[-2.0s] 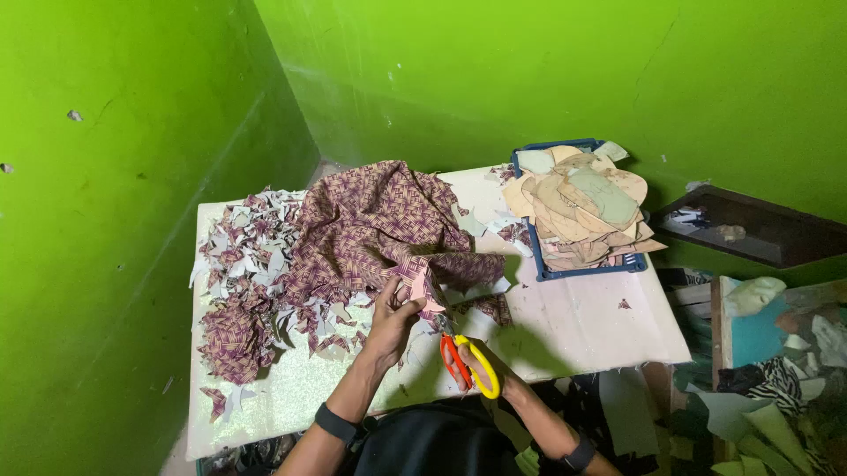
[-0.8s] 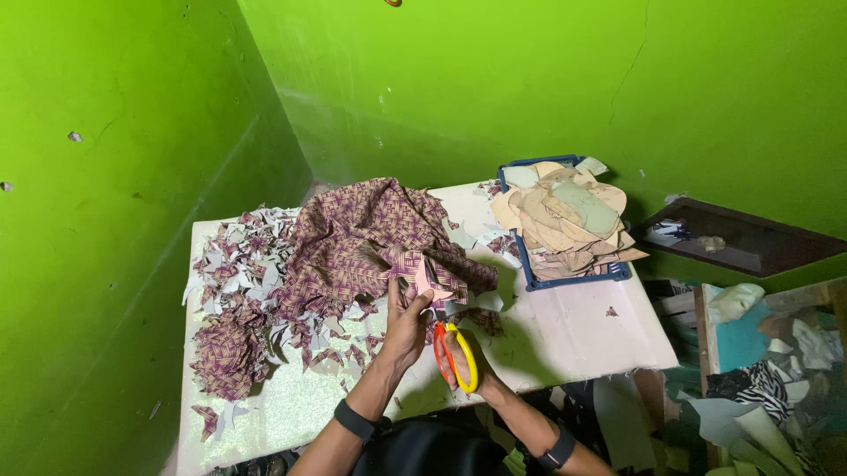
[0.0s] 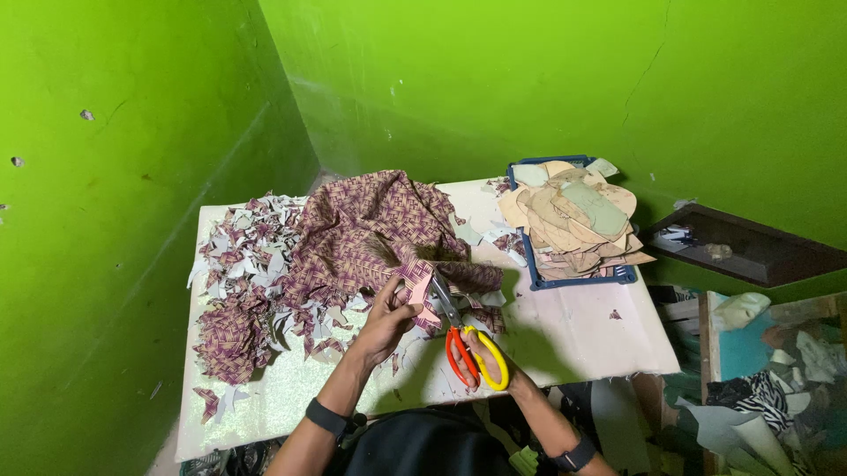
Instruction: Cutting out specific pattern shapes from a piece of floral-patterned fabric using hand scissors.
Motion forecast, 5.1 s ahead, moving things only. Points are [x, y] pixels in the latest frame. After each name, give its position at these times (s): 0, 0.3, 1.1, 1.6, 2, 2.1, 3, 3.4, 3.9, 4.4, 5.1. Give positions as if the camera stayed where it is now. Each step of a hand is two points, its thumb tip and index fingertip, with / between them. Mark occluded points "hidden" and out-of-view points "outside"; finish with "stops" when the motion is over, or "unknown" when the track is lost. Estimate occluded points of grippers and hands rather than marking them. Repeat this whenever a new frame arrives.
red and yellow handled scissors: [462, 332] [465, 334] [470, 344] [471, 347] [477, 351] [479, 352] [480, 343] [477, 331] [488, 304] [514, 275] [552, 249]
large purple floral fabric: [381, 238] [379, 239] [379, 244] [373, 245] [374, 254] [372, 256] [374, 246] [372, 239] [374, 236] [388, 250] [412, 250]
pink pattern template with floral fabric piece: [420, 299] [419, 305] [412, 322] [402, 330] [400, 335] [400, 337] [422, 328] [429, 320] [417, 320] [444, 295] [489, 251]
left hand: [416, 309]/[399, 273] [415, 315]/[414, 277] [402, 332]/[401, 292] [388, 340]/[396, 298] [386, 342]/[399, 302] [384, 345]/[404, 306] [404, 333]/[429, 305] [414, 323]/[439, 298] [401, 325]/[435, 314] [366, 267]/[375, 228] [492, 259]/[474, 231]
right hand: [476, 331]/[457, 355] [483, 333]/[464, 358] [485, 345]/[470, 369] [502, 363]/[493, 358] [488, 346]/[491, 366] [487, 345]/[494, 365] [495, 358]/[487, 362] [506, 343]/[479, 353] [503, 322]/[490, 333] [495, 288]/[498, 295] [515, 257]/[533, 252]

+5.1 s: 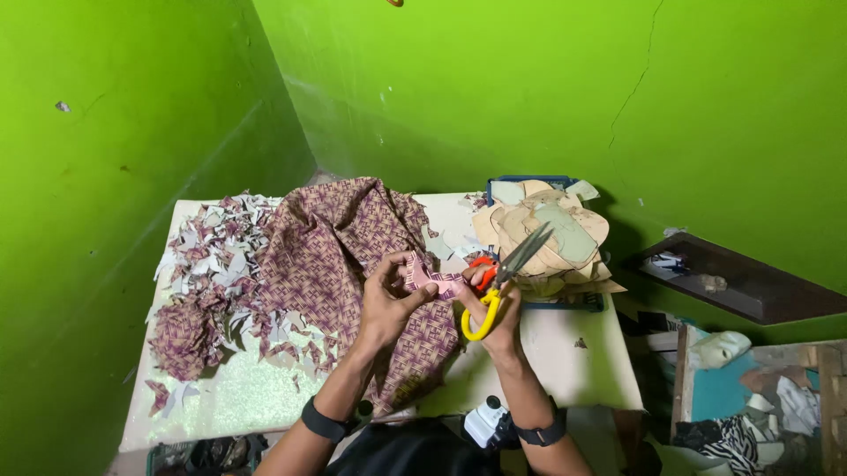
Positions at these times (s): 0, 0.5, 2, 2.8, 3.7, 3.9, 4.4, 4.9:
red and yellow handled scissors: [495, 282] [519, 278] [504, 279] [495, 282] stops
pink pattern template with floral fabric piece: [431, 279] [455, 283] [461, 291] [461, 290] [459, 285] [460, 284] [454, 279] [447, 275]
left hand: [432, 288]/[417, 258] [450, 283]/[449, 280] [463, 298]/[456, 302] [465, 301]/[461, 291] [462, 290]/[459, 285] [462, 290]/[459, 287] [461, 293]/[454, 280] [454, 284]/[451, 273]
right hand: [458, 287]/[476, 283] [480, 288]/[497, 277] [472, 289]/[488, 291] [469, 286]/[481, 286] stops

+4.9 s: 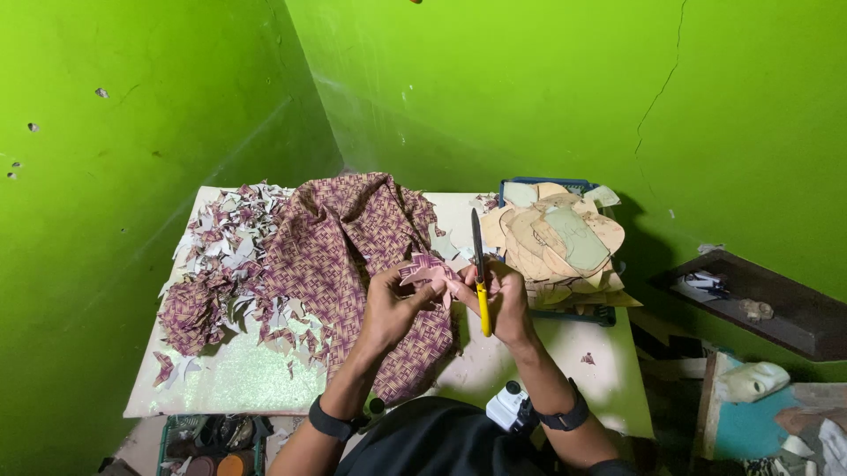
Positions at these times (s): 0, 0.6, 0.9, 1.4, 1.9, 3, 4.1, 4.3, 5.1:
red and yellow handled scissors: [482, 280] [478, 283] [480, 308] [473, 309] [474, 307] [475, 302] [475, 273] stops
pink pattern template with floral fabric piece: [433, 275] [410, 252] [403, 249] [407, 252] [406, 250] [410, 253] [432, 273] [434, 271] [383, 257]
left hand: [437, 285]/[437, 274] [422, 262]/[415, 244] [418, 257]/[410, 244] [425, 264]/[421, 250] [423, 263]/[419, 249] [431, 264]/[427, 252] [436, 298]/[436, 286] [440, 294]/[439, 281] [393, 268]/[395, 263]
right hand: [455, 286]/[466, 284] [455, 293]/[468, 289] [466, 322]/[462, 308] [466, 324]/[452, 305] [463, 320]/[460, 311] [468, 316]/[463, 308] [448, 290]/[459, 280] [449, 286]/[460, 278] [467, 296]/[490, 288]

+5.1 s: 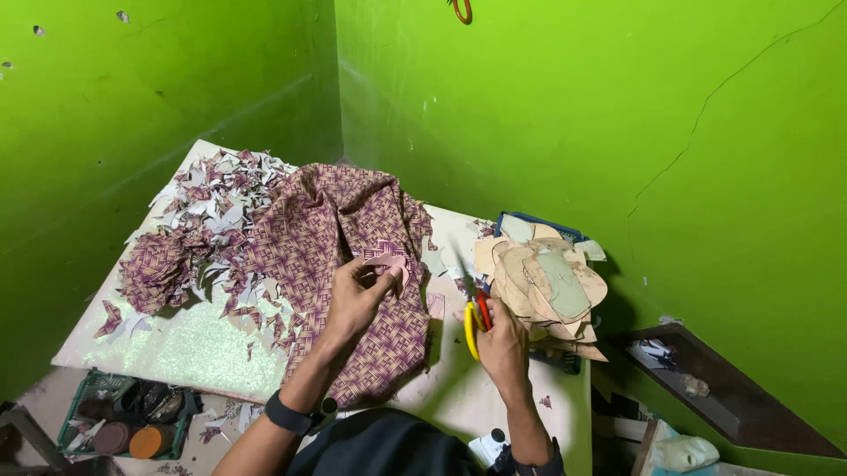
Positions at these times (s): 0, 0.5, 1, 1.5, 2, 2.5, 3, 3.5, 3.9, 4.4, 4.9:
red and yellow handled scissors: [474, 299] [478, 306] [458, 323] [455, 324] [456, 324] [457, 325] [460, 329] [453, 334] [437, 329] [398, 327] [387, 331]
pink pattern template with floral fabric piece: [388, 258] [406, 251] [422, 251] [422, 251] [422, 251] [424, 253] [422, 252] [417, 259] [410, 260] [373, 256] [351, 267]
left hand: [396, 271]/[397, 267] [415, 265]/[418, 260] [428, 265]/[431, 259] [429, 268]/[434, 257] [425, 267]/[430, 257] [428, 269]/[433, 259] [427, 269]/[432, 259] [421, 269]/[422, 267] [415, 272]/[417, 272] [377, 266]/[380, 269] [351, 276]/[354, 277]
right hand: [459, 315]/[481, 313] [479, 322]/[460, 311] [456, 341]/[445, 328] [453, 341]/[447, 337] [454, 344]/[446, 338] [459, 344]/[436, 319] [464, 347]/[447, 344] [447, 353]/[444, 349] [431, 348]/[429, 302] [378, 342]/[391, 306] [360, 345]/[375, 339]

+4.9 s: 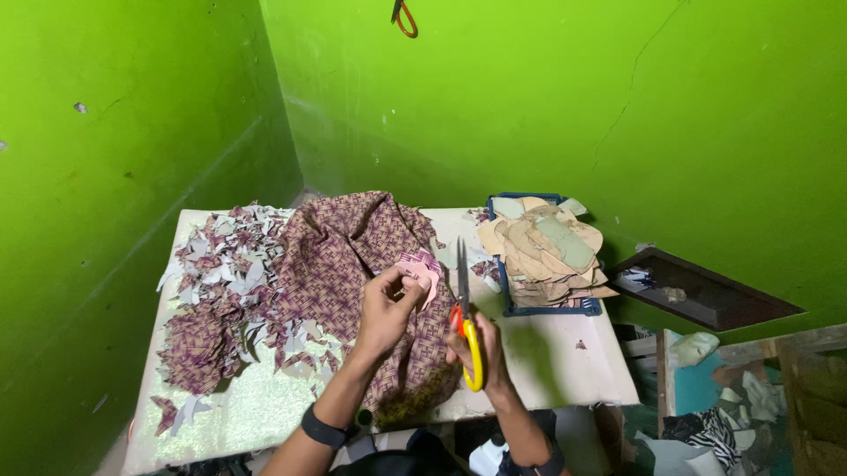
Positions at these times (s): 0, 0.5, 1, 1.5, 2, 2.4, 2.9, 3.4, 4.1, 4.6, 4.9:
red and yellow handled scissors: [466, 319] [452, 314] [442, 336] [427, 344] [428, 343] [426, 341] [427, 343] [432, 346] [436, 348] stops
pink pattern template with floral fabric piece: [421, 272] [408, 304] [391, 290] [389, 285] [388, 286] [387, 285] [385, 287] [384, 292] [387, 300] [388, 303] [383, 308]
left hand: [425, 281]/[426, 281] [406, 316]/[405, 312] [389, 297]/[388, 297] [388, 292]/[387, 293] [387, 295]/[387, 293] [387, 294]/[387, 292] [384, 294]/[386, 290] [386, 298]/[384, 296] [390, 305]/[388, 303] [392, 308]/[392, 308] [388, 311]/[381, 314]
right hand: [451, 338]/[453, 331] [425, 320]/[439, 312] [427, 344]/[433, 339] [422, 350]/[415, 352] [422, 349]/[413, 353] [421, 349]/[412, 351] [422, 351]/[416, 355] [428, 358]/[426, 361] [433, 360]/[427, 363] [432, 357]/[420, 360] [434, 367]/[437, 367]

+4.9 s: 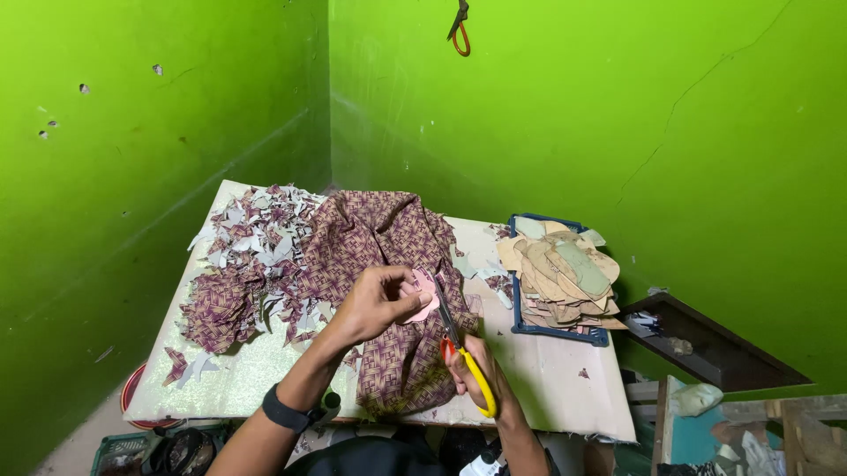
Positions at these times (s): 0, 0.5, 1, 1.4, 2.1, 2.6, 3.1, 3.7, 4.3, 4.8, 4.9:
red and yellow handled scissors: [461, 346] [460, 351] [460, 347] [463, 345] [456, 344] [456, 346] [456, 348] [474, 321] [468, 321] [452, 349] [452, 345]
pink pattern template with floral fabric piece: [422, 295] [423, 300] [430, 302] [438, 301] [427, 302] [426, 302] [426, 302] [436, 332] [432, 324] [422, 298] [424, 300]
left hand: [427, 298]/[418, 300] [429, 304]/[420, 300] [435, 307]/[426, 306] [445, 304]/[437, 305] [433, 306]/[428, 301] [432, 310]/[425, 305] [432, 309]/[428, 306] [429, 341]/[414, 338] [427, 323]/[424, 322] [422, 298]/[420, 293] [422, 300]/[420, 296]
right hand: [459, 359]/[455, 364] [453, 361]/[451, 361] [462, 359]/[446, 356] [465, 354]/[447, 355] [451, 357]/[446, 357] [455, 358]/[446, 359] [461, 361]/[449, 367] [442, 332]/[456, 324] [439, 327]/[449, 323] [446, 363]/[441, 357] [447, 361]/[441, 355]

